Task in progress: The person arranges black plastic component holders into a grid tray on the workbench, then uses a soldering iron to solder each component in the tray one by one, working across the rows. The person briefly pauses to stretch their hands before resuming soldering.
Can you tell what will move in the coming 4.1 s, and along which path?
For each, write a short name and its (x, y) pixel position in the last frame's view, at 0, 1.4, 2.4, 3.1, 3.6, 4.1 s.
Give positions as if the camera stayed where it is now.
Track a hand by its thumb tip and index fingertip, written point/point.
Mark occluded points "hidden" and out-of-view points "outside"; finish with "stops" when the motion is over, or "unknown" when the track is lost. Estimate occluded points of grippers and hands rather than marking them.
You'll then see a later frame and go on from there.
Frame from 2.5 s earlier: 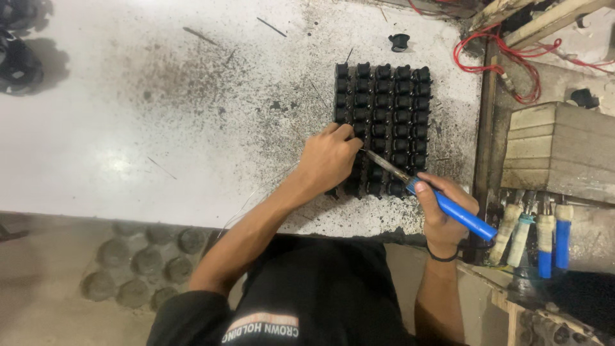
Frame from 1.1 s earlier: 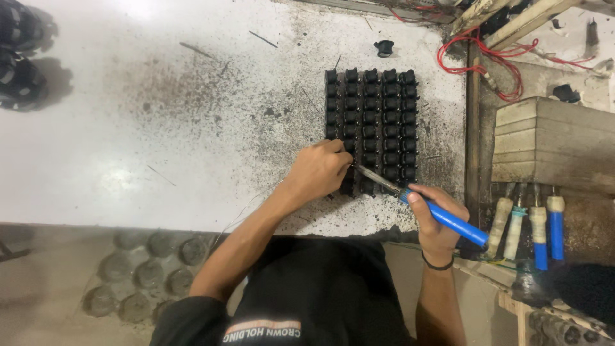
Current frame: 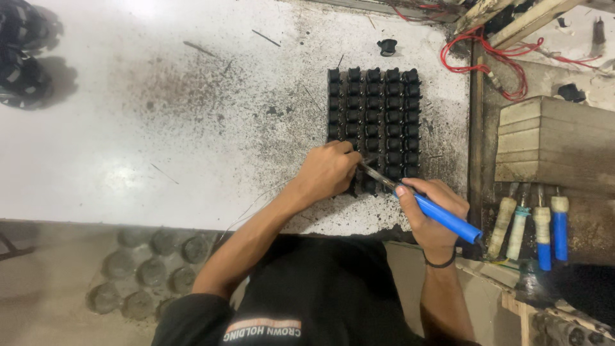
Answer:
blue-handled soldering iron: (426, 205) (415, 229) (425, 241) (417, 241) (418, 239) (440, 246)
thin solder wire: (358, 163) (355, 179) (349, 192) (354, 192) (355, 191) hidden
left hand: (349, 169)/(350, 163) (352, 180)/(353, 170) (344, 188)/(354, 179) (350, 191)/(359, 179) (350, 188)/(357, 178) (326, 174)/(332, 163)
right hand: (400, 186)/(407, 178) (394, 208)/(403, 199) (412, 232)/(418, 222) (401, 228)/(408, 219) (402, 225)/(409, 216) (427, 231)/(430, 221)

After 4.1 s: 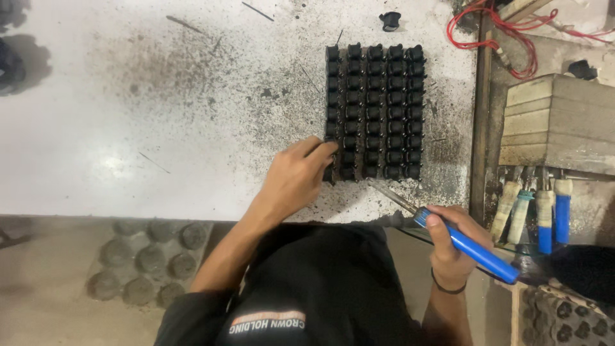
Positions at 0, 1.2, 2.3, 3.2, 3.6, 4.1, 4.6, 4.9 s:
blue-handled soldering iron: (452, 236) (608, 187) outside stops
cream-handled soldering iron: (507, 197) (507, 197) (581, 215) (421, 160) (511, 199) (438, 204) (432, 219) (426, 214)
thin solder wire: hidden hidden hidden hidden (405, 193) (353, 164) (367, 181) (368, 179)
left hand: (328, 160)/(334, 147) (371, 227)/(371, 222) (407, 210)/(410, 209) (404, 190)/(410, 189) (387, 195)/(400, 188) (337, 175)/(348, 162) (351, 190)/(360, 177) (354, 189)/(361, 181)
right hand: (432, 216)/(435, 206) outside/(609, 166) (539, 216)/(558, 213) (380, 248)/(392, 218) (503, 218)/(494, 186) (442, 225)/(447, 206) (426, 232)/(433, 219) (421, 229)/(431, 216)

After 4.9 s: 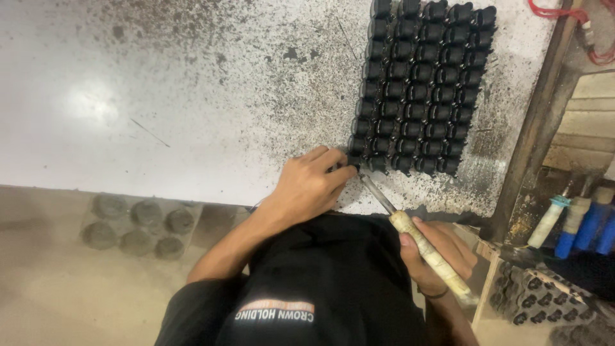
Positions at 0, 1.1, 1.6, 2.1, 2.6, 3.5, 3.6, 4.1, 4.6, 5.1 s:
cream-handled soldering iron: (411, 233) (425, 217) (447, 209) (436, 195) (436, 191) (450, 176) (443, 174) (440, 167) (462, 164) (456, 145)
thin solder wire: (358, 173) (366, 153) (375, 151) (373, 133) (379, 130) (385, 115) (383, 117) (385, 112) (404, 123) (386, 84)
left hand: (343, 181)/(351, 174) (346, 164)/(359, 150) (352, 166)/(362, 152) (351, 141)/(363, 126) (360, 141)/(369, 129) (360, 122)/(375, 111) (360, 122)/(370, 115) (369, 123)/(374, 117) (398, 126)/(391, 119) (358, 87)/(369, 79)
right hand: (405, 231)/(417, 218) (416, 215)/(429, 202) (440, 207)/(448, 194) (429, 190)/(440, 176) (429, 188)/(443, 174) (449, 182)/(462, 166) (443, 179)/(458, 163) (437, 168)/(450, 153) (465, 168)/(477, 153) (457, 144)/(467, 130)

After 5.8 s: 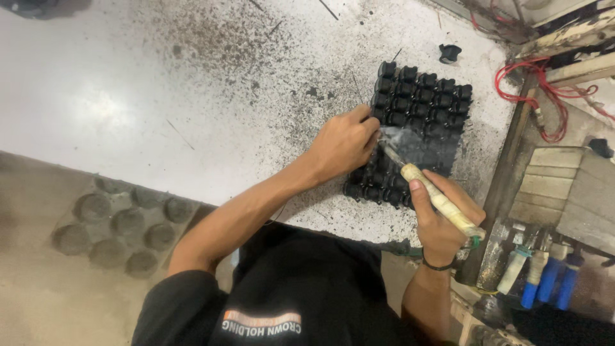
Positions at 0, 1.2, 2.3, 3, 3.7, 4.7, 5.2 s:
cream-handled soldering iron: (423, 184) (428, 161) (436, 149) (439, 145) (442, 127) (454, 131) (454, 111)
thin solder wire: (379, 135) (383, 122) (384, 103) (387, 109) (389, 84) (413, 96) (397, 73)
left hand: (374, 136)/(370, 133) (372, 131)/(377, 119) (366, 102)/(377, 99) (385, 112)/(379, 108) (377, 85)/(382, 83) (413, 88)/(416, 78) (379, 71)/(386, 70)
right hand: (418, 181)/(430, 170) (422, 158)/(434, 149) (432, 147)/(438, 139) (434, 145)/(443, 135) (439, 129)/(445, 120) (448, 129)/(453, 120) (450, 107)/(454, 97)

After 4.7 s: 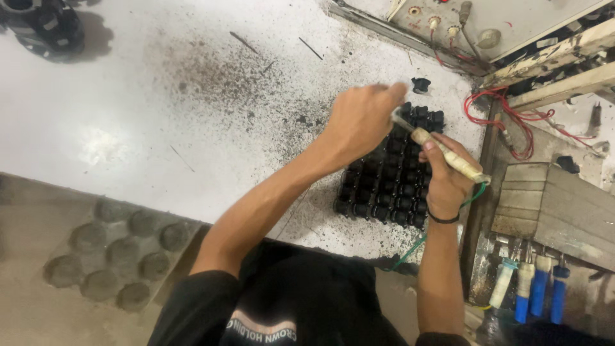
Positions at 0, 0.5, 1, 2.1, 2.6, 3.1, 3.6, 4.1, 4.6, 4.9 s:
cream-handled soldering iron: (433, 144) (432, 128) (428, 124) (426, 131) (432, 125) (424, 129) stops
thin solder wire: (393, 113) (378, 97) (379, 97) (376, 96) (415, 43) (377, 97) stops
left hand: (392, 107)/(394, 98) (362, 96)/(368, 95) (368, 98)/(376, 97) (371, 92)/(370, 89) (407, 41)/(413, 37) (369, 93)/(372, 95) stops
right hand: (428, 142)/(432, 135) (427, 123)/(431, 115) (423, 123)/(428, 115) (422, 129)/(426, 121) (438, 125)/(431, 116) (426, 130)/(423, 118) stops

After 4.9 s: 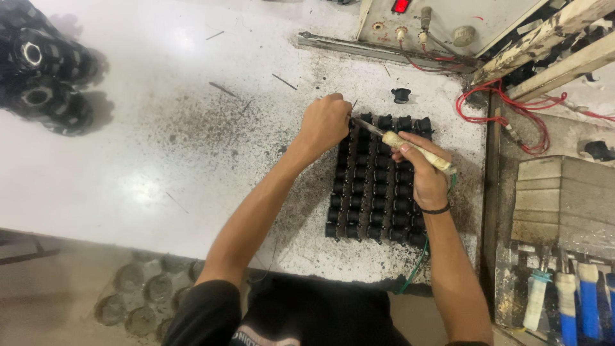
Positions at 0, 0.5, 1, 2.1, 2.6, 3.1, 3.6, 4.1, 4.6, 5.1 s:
cream-handled soldering iron: (402, 143) (402, 142) (423, 147) (425, 177) (443, 179) (463, 178) (481, 171) (498, 162) (542, 150) (537, 135)
thin solder wire: (352, 117) (352, 116) (343, 106) (373, 151) (389, 151) (407, 150) (424, 144) (438, 134) (460, 116) (470, 108)
left hand: (343, 115)/(343, 117) (344, 116)/(343, 117) (340, 106)/(341, 106) (367, 152)/(367, 152) (384, 153)/(384, 155) (400, 152)/(400, 152) (416, 145)/(420, 143) (429, 138)/(431, 137) (456, 117)/(454, 116) (461, 109)/(464, 107)
right hand: (406, 146)/(402, 134) (408, 145)/(403, 134) (426, 150)/(422, 138) (430, 176)/(424, 167) (448, 180)/(443, 170) (469, 178)/(463, 168) (488, 172)/(481, 162) (503, 163)/(497, 153) (544, 149)/(540, 137) (548, 136)/(536, 124)

